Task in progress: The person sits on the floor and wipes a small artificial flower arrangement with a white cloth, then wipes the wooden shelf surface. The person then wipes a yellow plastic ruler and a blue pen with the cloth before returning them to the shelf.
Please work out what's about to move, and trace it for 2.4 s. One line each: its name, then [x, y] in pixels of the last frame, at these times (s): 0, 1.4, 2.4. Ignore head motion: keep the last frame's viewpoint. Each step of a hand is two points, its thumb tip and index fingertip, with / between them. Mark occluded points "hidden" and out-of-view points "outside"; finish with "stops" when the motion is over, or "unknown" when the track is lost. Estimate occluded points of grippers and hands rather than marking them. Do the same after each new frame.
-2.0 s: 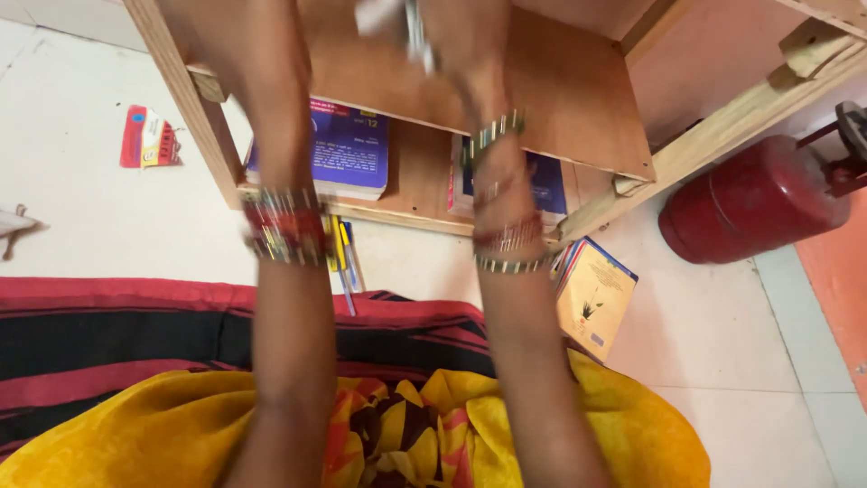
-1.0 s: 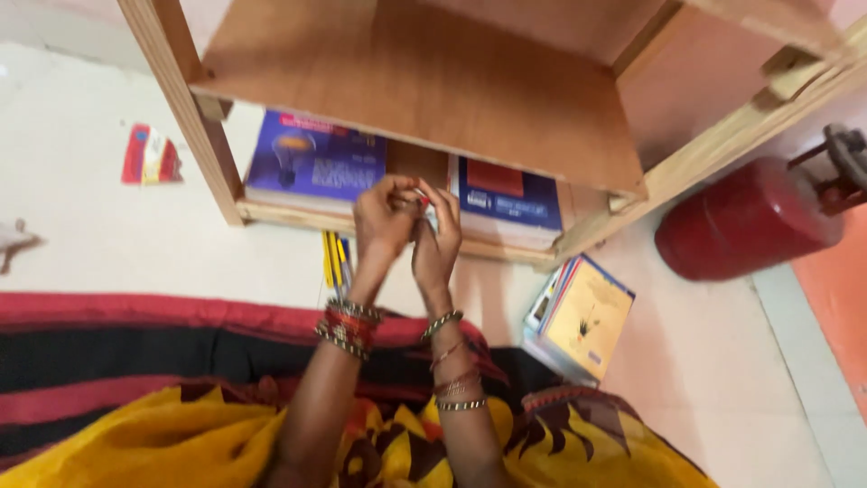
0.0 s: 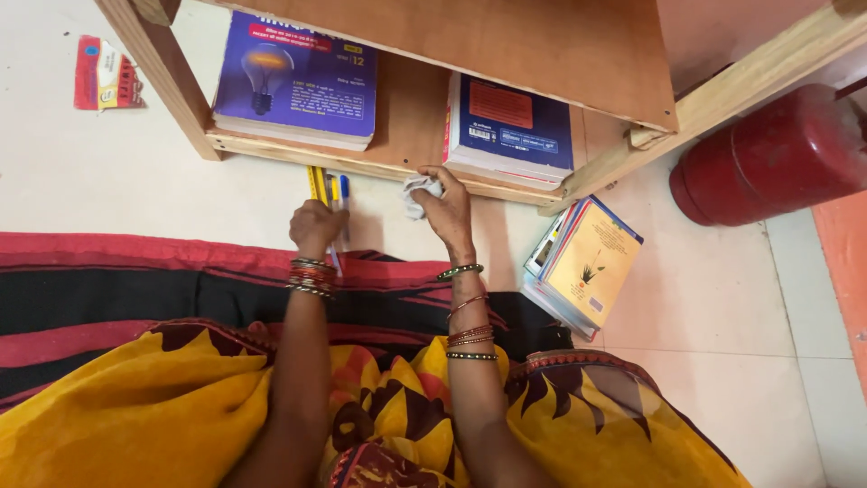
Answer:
white cloth: [420, 194] [423, 183] [520, 151]
yellow pen: [313, 190] [457, 103] [521, 132]
left hand: [342, 215]/[331, 223] [427, 135]/[440, 123] [478, 184]/[490, 185]
right hand: [414, 192]/[418, 171] [423, 166]/[437, 137] [534, 140]/[554, 139]

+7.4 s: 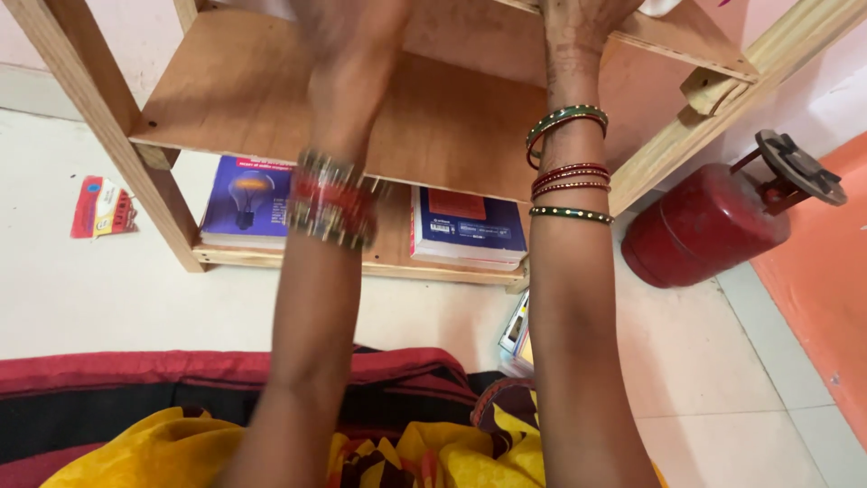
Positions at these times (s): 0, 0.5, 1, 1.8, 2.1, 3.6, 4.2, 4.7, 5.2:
white cloth: hidden hidden hidden [398, 277] [394, 271] [415, 221] [392, 235] [388, 236] [356, 262]
clear pen with black tip: hidden [309, 296] [309, 296] [309, 296] [307, 296] [385, 259] [378, 256] [369, 263] [332, 244]
left hand: [394, 5]/outside [277, 254]/[274, 263] [306, 315]/[279, 318] [315, 311]/[308, 312] [309, 316]/[306, 316] [366, 271]/[379, 278] [373, 267]/[385, 267] [366, 266]/[367, 252] [337, 245]/[345, 229]

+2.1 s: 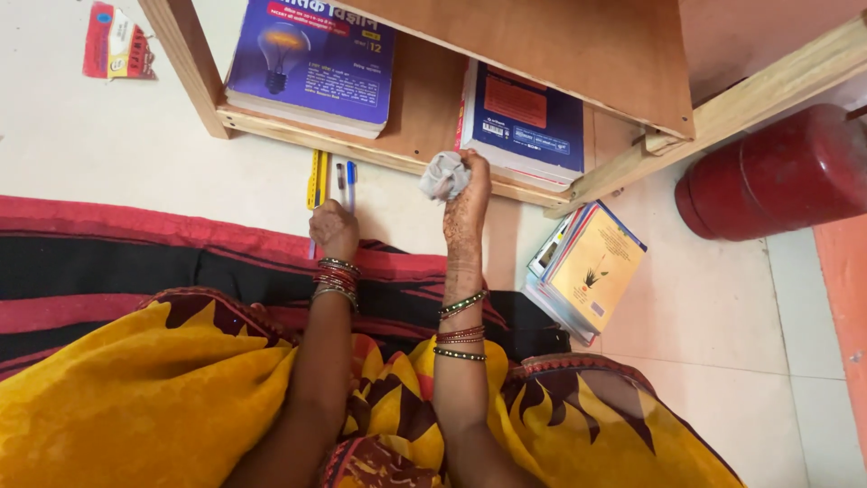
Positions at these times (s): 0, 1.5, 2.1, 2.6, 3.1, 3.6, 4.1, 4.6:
white cloth: [443, 176] [486, 118] [459, 129] [453, 130] [412, 153] [423, 184] [421, 143] [432, 193]
clear pen with black tip: [341, 190] [449, 154] [444, 147] [429, 156] [395, 124] [338, 126] [412, 128] [351, 95]
left hand: [339, 213]/[335, 213] [419, 168]/[432, 178] [428, 165]/[441, 167] [418, 163]/[421, 148] [394, 130]/[404, 114] [311, 91]/[330, 81] [415, 139]/[421, 119] [315, 54]/[331, 32]
right hand: [474, 156]/[462, 153] [522, 123]/[524, 94] [472, 126]/[488, 95] [451, 126]/[479, 92] [398, 153]/[421, 110] [413, 177]/[426, 132] [398, 148]/[445, 107] [414, 191]/[406, 162]

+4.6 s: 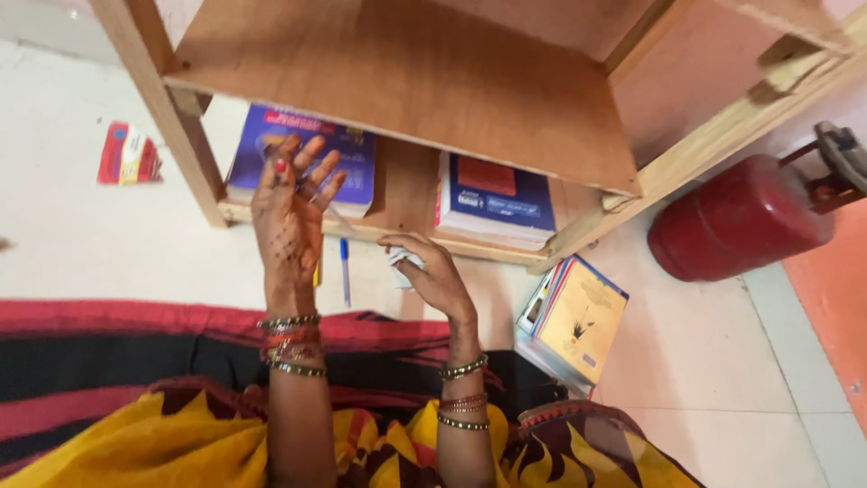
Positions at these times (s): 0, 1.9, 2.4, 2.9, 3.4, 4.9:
white cloth: [402, 264] [539, 73] [439, 240] [382, 257] [441, 228] [359, 252]
blue-capped pen: [345, 271] [345, 271] [345, 271] [331, 270] [402, 272] [339, 233]
left hand: [282, 163]/[296, 142] [296, 128]/[294, 106] [338, 292]/[325, 289] [323, 298]/[332, 293] [401, 279]/[411, 286] [346, 215]/[351, 202]
right hand: [385, 265]/[375, 239] [560, 58]/[585, 37] [446, 223]/[452, 207] [398, 238]/[392, 233] [451, 218]/[444, 208] [359, 247]/[369, 215]

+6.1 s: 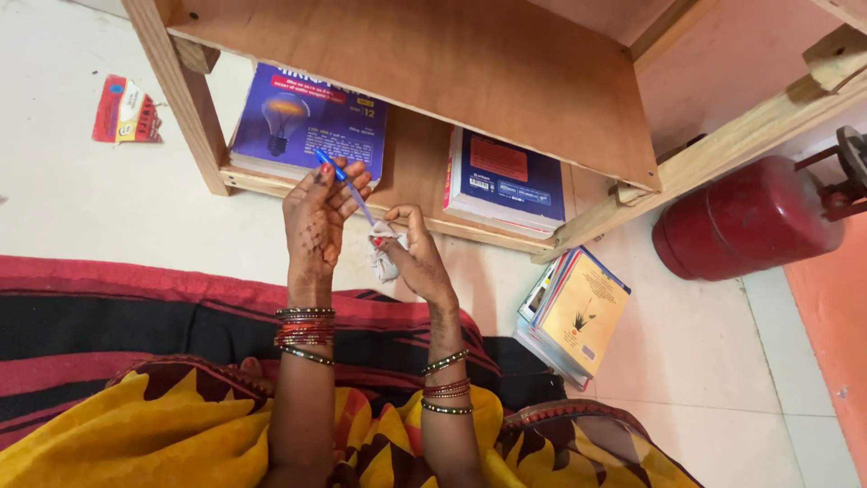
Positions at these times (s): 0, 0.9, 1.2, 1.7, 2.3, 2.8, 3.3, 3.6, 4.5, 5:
white cloth: [386, 252] [392, 254] [386, 241] [433, 220] [492, 224] [483, 215] [497, 218] [491, 216] [493, 218] [458, 217]
blue-capped pen: [351, 187] [372, 194] [374, 179] [357, 182] [474, 235] [479, 215] [449, 231] [447, 233] [442, 225] [451, 200]
left hand: [325, 166]/[341, 163] [364, 176]/[379, 174] [373, 186]/[382, 173] [357, 175]/[366, 160] [447, 242]/[459, 250] [443, 238]/[455, 236] [427, 232]/[437, 246] [429, 234]/[436, 248] [422, 233]/[422, 232] [418, 212]/[418, 221]
right hand: [383, 241]/[387, 217] [402, 224]/[385, 234] [397, 218]/[381, 219] [443, 212]/[451, 206] [508, 212]/[528, 208] [495, 211]/[518, 205] [501, 214]/[525, 202] [500, 213]/[520, 201] [498, 213]/[510, 193] [469, 212]/[480, 193]

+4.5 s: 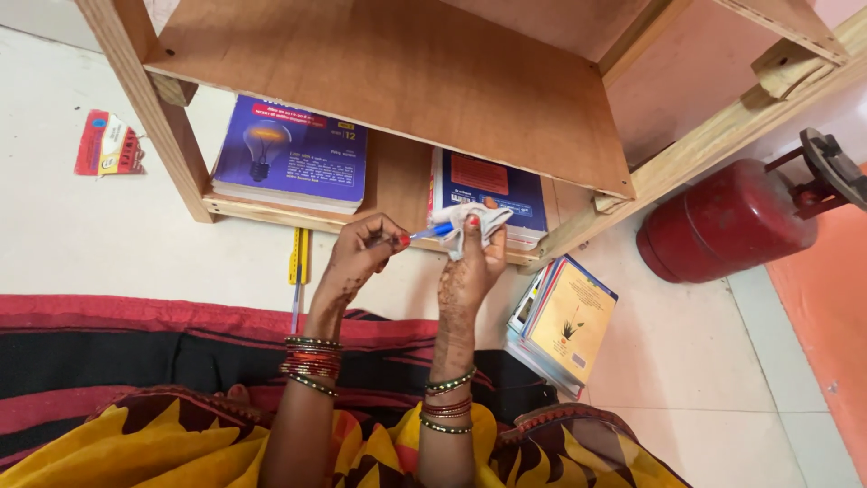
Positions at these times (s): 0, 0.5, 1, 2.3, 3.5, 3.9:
white cloth: [470, 225] [436, 226] [394, 229] [436, 211] outside [441, 229]
blue-capped pen: [421, 235] [429, 209] [409, 199] [430, 13] hidden hidden
left hand: [402, 243]/[402, 242] [396, 223]/[397, 231] [370, 228]/[368, 209] [440, 26]/[457, 3] outside [281, 249]/[272, 258]
right hand: [474, 220]/[486, 200] [446, 220]/[457, 201] [394, 225]/[405, 203] [441, 157]/[449, 131] outside [480, 216]/[476, 201]

